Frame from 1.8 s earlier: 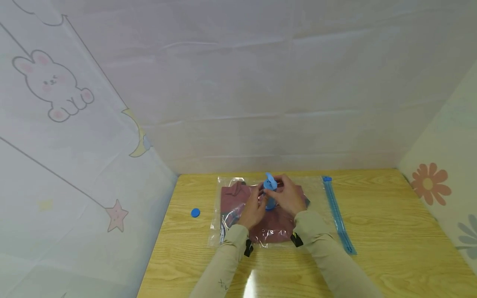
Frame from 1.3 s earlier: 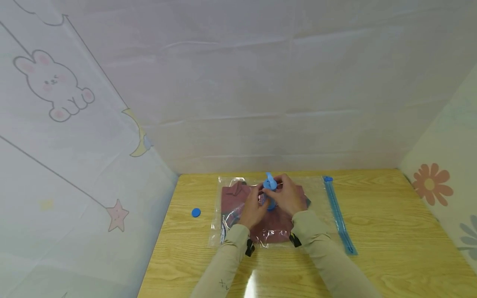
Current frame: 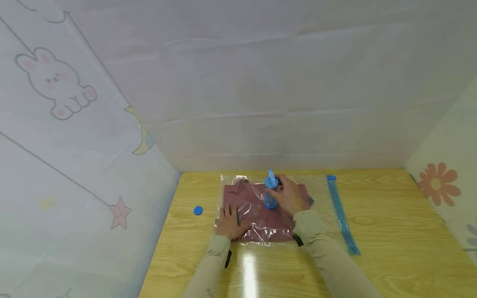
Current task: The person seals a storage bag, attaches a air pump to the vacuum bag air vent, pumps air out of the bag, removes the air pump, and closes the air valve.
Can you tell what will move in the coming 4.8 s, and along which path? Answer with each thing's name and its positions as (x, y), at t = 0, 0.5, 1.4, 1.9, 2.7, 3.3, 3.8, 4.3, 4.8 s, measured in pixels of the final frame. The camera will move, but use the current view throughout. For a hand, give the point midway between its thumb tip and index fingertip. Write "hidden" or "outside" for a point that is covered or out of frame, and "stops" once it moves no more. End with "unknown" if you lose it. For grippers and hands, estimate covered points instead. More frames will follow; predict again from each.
left hand: (248, 214) (249, 217) (256, 213) (277, 190) (274, 184) (278, 186) stops
right hand: (275, 184) (275, 183) (277, 183) (277, 184) (273, 181) (275, 179) (276, 177) (275, 164) (274, 150)

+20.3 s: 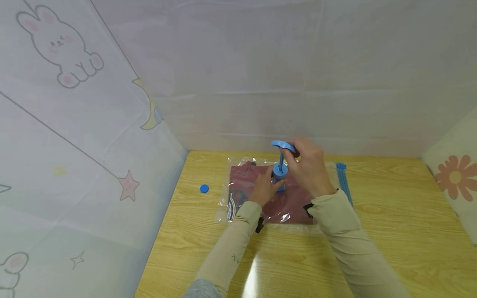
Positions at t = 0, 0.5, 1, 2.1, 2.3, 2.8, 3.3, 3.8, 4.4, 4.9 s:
right hand: (288, 150) (288, 164) (287, 167) (286, 169) (286, 165) (290, 150) stops

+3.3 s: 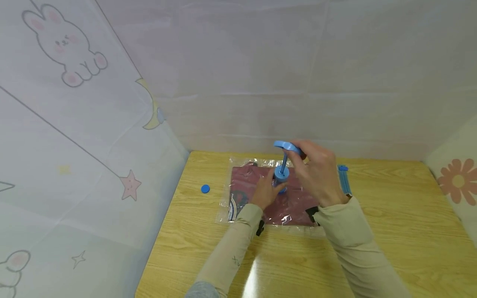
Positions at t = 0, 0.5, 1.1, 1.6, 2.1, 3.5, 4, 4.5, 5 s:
right hand: (293, 149) (292, 148) (289, 148) (291, 148) (290, 149) (289, 172) (289, 171) (292, 162) (297, 152)

